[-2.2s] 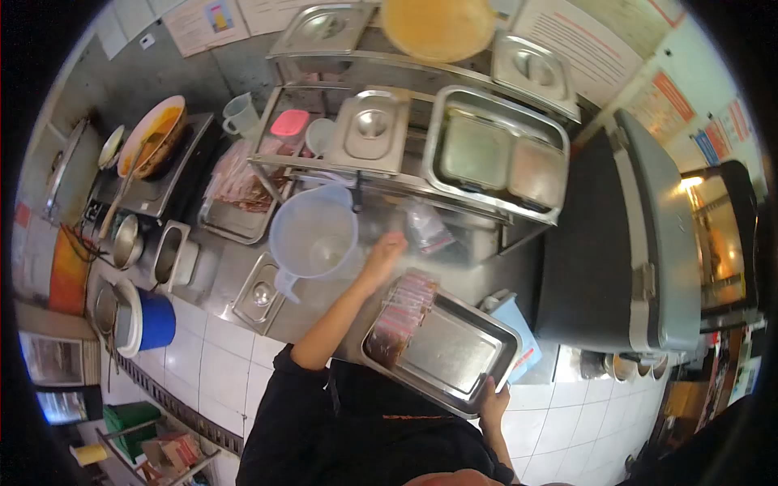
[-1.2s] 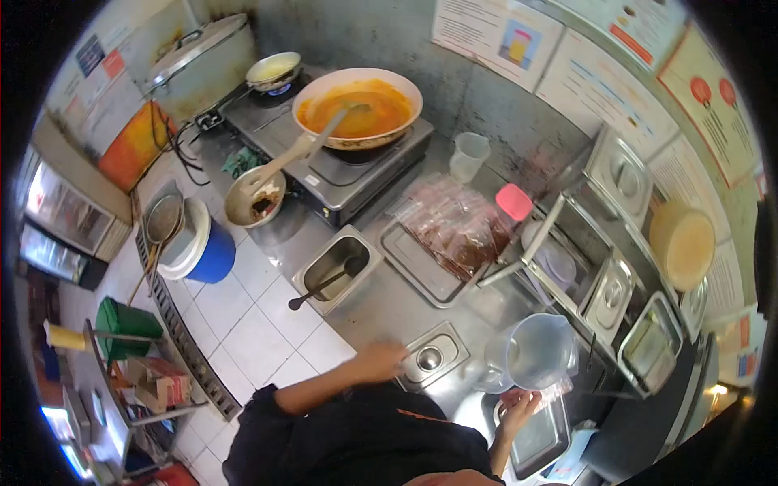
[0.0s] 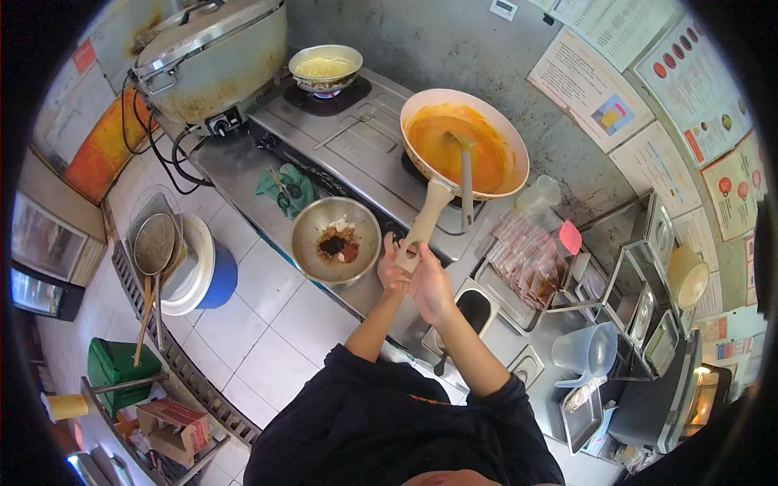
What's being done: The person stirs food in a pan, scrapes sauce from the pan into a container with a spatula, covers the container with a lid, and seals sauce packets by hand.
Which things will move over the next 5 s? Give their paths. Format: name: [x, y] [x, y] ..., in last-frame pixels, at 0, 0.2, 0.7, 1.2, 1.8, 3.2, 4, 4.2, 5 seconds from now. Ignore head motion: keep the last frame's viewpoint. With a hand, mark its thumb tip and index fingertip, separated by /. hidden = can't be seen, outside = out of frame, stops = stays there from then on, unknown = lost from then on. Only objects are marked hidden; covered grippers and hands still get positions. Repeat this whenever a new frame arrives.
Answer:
metal fork: [344, 130] [344, 130] [344, 130] [324, 132] [350, 66] [342, 63] [340, 63] [332, 63] [320, 74]
left hand: [415, 251]/[407, 244] [412, 258]/[406, 245] [301, 275]/[285, 256] [248, 185]/[250, 181] [238, 102]/[252, 101] [251, 110]/[258, 100] [252, 110]/[258, 100] [251, 110]/[258, 100] [249, 135]/[252, 122]
right hand: [426, 241]/[399, 244] [436, 244]/[403, 245] [367, 315]/[359, 317] [321, 128]/[334, 133] [341, 81]/[346, 83] [347, 50]/[357, 52] [343, 55]/[349, 55] [337, 56]/[342, 60] [293, 93]/[303, 79]

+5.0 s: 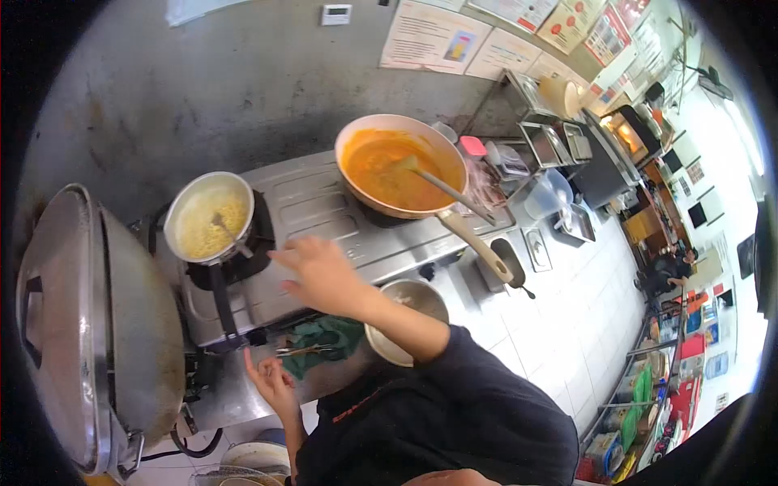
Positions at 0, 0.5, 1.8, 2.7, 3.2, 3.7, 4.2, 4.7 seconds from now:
large frying pan with beige handle: [401, 166] [398, 168] [514, 214] [557, 243] [556, 241] [558, 236] [562, 233] [560, 229]
slotted spatula: [438, 185] [438, 185] [554, 188] [582, 230] [575, 232] [577, 237] stops
left hand: [273, 360]/[246, 348] [495, 248]/[500, 237] [601, 180]/[599, 175] [623, 223]/[621, 220] [610, 228]/[608, 220] [612, 234]/[611, 226] [615, 238]/[614, 229] [615, 240]/[614, 230]
right hand: [290, 280]/[278, 257] [499, 254]/[477, 265] [573, 299]/[574, 303] [585, 324]/[586, 326] [585, 319]/[586, 322] stops

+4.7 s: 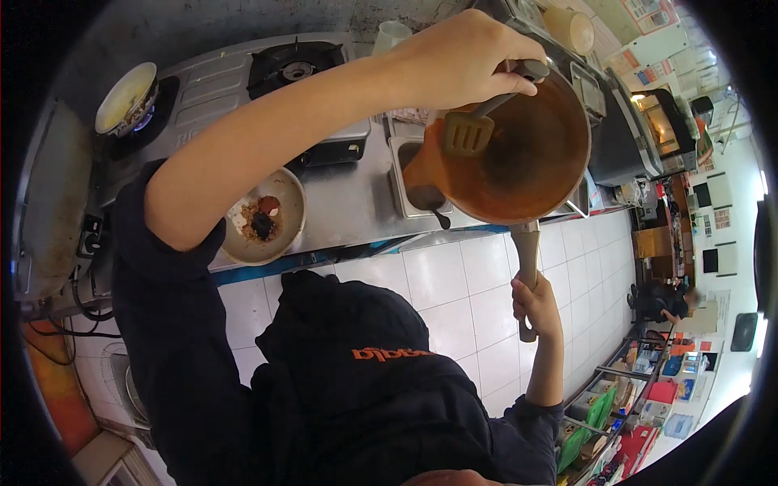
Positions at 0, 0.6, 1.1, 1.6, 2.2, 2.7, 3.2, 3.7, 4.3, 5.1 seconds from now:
large frying pan with beige handle: [511, 148] [502, 138] [484, 140] [476, 146] [478, 144] [466, 141] [469, 140] [467, 140] [461, 140] [460, 137]
slotted spatula: [483, 112] [462, 126] [439, 150] [424, 195] [418, 206] [399, 161] [396, 181] [395, 181] [398, 179] [400, 160]
left hand: [530, 90]/[531, 73] [444, 143]/[459, 128] [409, 187]/[426, 173] [380, 262]/[385, 259] [399, 275]/[404, 252] [367, 198]/[356, 210] [351, 218]/[335, 235] [351, 214]/[335, 230] [353, 193]/[335, 209] [346, 166]/[328, 184]
right hand: [513, 280]/[517, 284] [497, 286]/[501, 289] [491, 292]/[499, 290] [483, 295]/[491, 293] [479, 296]/[487, 293] [475, 294]/[485, 290] [481, 292]/[491, 286] [484, 291]/[493, 287] [487, 292]/[496, 286] [490, 289]/[499, 284]

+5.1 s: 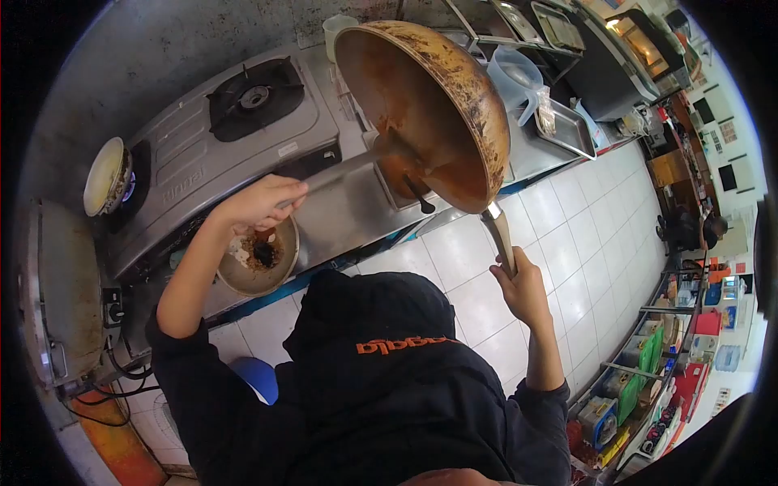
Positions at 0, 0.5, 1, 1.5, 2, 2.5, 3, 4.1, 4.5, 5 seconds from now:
large frying pan with beige handle: [422, 115] [419, 112] [422, 105] [414, 103] [408, 102] [416, 108] [423, 107] [482, 113] [327, 65] [234, 74]
slotted spatula: [359, 162] [357, 162] [359, 163] [356, 153] [340, 129] [345, 155] [352, 173] [434, 147] [351, 111] [226, 102]
left hand: [306, 185]/[294, 208] [301, 182]/[286, 206] [299, 179]/[284, 201] [302, 169]/[287, 190] [283, 151]/[273, 174] [287, 180]/[277, 204] [301, 194]/[289, 216] [395, 182]/[389, 164] [298, 161]/[278, 144] [231, 117]/[213, 109]
right hand: [494, 268]/[503, 260] [492, 267]/[501, 257] [491, 264]/[499, 254] [487, 260]/[497, 251] [487, 260]/[498, 250] [493, 263]/[504, 252] [495, 261]/[505, 251] [506, 248]/[504, 254] [373, 185]/[385, 193] [248, 134]/[255, 152]

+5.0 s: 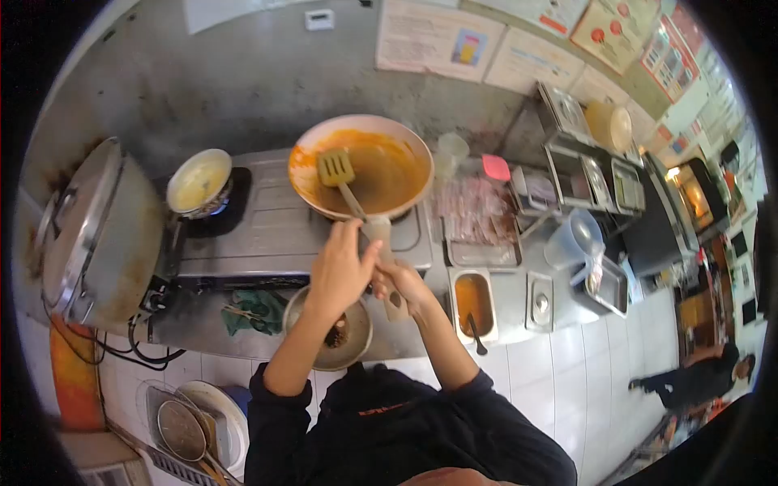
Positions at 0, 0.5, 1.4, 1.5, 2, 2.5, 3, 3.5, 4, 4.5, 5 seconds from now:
rectangular steel sauce container: [473, 305] [473, 305] [473, 305] [473, 305] [475, 307] [492, 299] [603, 210] [595, 174] [581, 166] [569, 177] [568, 179]
steel container lid: [540, 303] [548, 298] [518, 291] [497, 296] [476, 302] [495, 294] [606, 205] [596, 170] [582, 163] [570, 173] [569, 175]
left hand: [377, 244]/[359, 224] [413, 320]/[407, 312] [453, 302]/[446, 296] [450, 303]/[442, 297] [461, 307]/[450, 305] [477, 293]/[466, 291] [594, 197]/[585, 197] [591, 162]/[583, 164] [577, 160]/[569, 161] [565, 171]/[557, 172] [593, 175]/[585, 167]
right hand: [377, 256]/[377, 272] [552, 312]/[559, 310] [503, 318]/[503, 313] [484, 333]/[482, 328] [495, 301]/[498, 302] [510, 295]/[514, 297] [618, 209]/[615, 219] [605, 172]/[603, 179] [593, 165]/[592, 173] [578, 177]/[583, 184] [599, 167]/[605, 171]

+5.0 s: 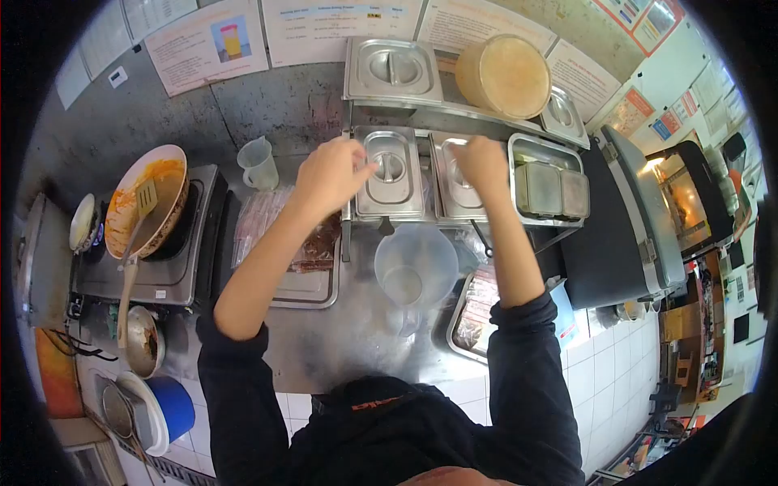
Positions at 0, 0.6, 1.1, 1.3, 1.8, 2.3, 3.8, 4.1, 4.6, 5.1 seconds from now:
steel tray piled with sauce packets: [295, 249] [295, 249] [295, 249] [291, 248] [273, 297] [305, 331] [351, 332] [362, 327] stops
large translucent plastic pitcher: [416, 267] [416, 267] [416, 267] [416, 267] [416, 267] [416, 267] [276, 222] stops
left hand: [374, 169]/[360, 156] [438, 414]/[477, 427] [287, 301]/[281, 294] [302, 309]/[296, 299] [240, 345]/[232, 336] [246, 353]/[233, 328] [297, 351]/[288, 338] [291, 338]/[287, 335] [343, 350]/[346, 343] [341, 327]/[334, 315]
right hand: [449, 147]/[471, 153] [454, 174]/[469, 188] [319, 325]/[336, 329] [329, 287]/[338, 288] [284, 358]/[290, 366] [365, 360]/[370, 350] [290, 256]/[305, 249] [391, 318]/[396, 316] [365, 351]/[369, 339] [372, 332]/[380, 328]

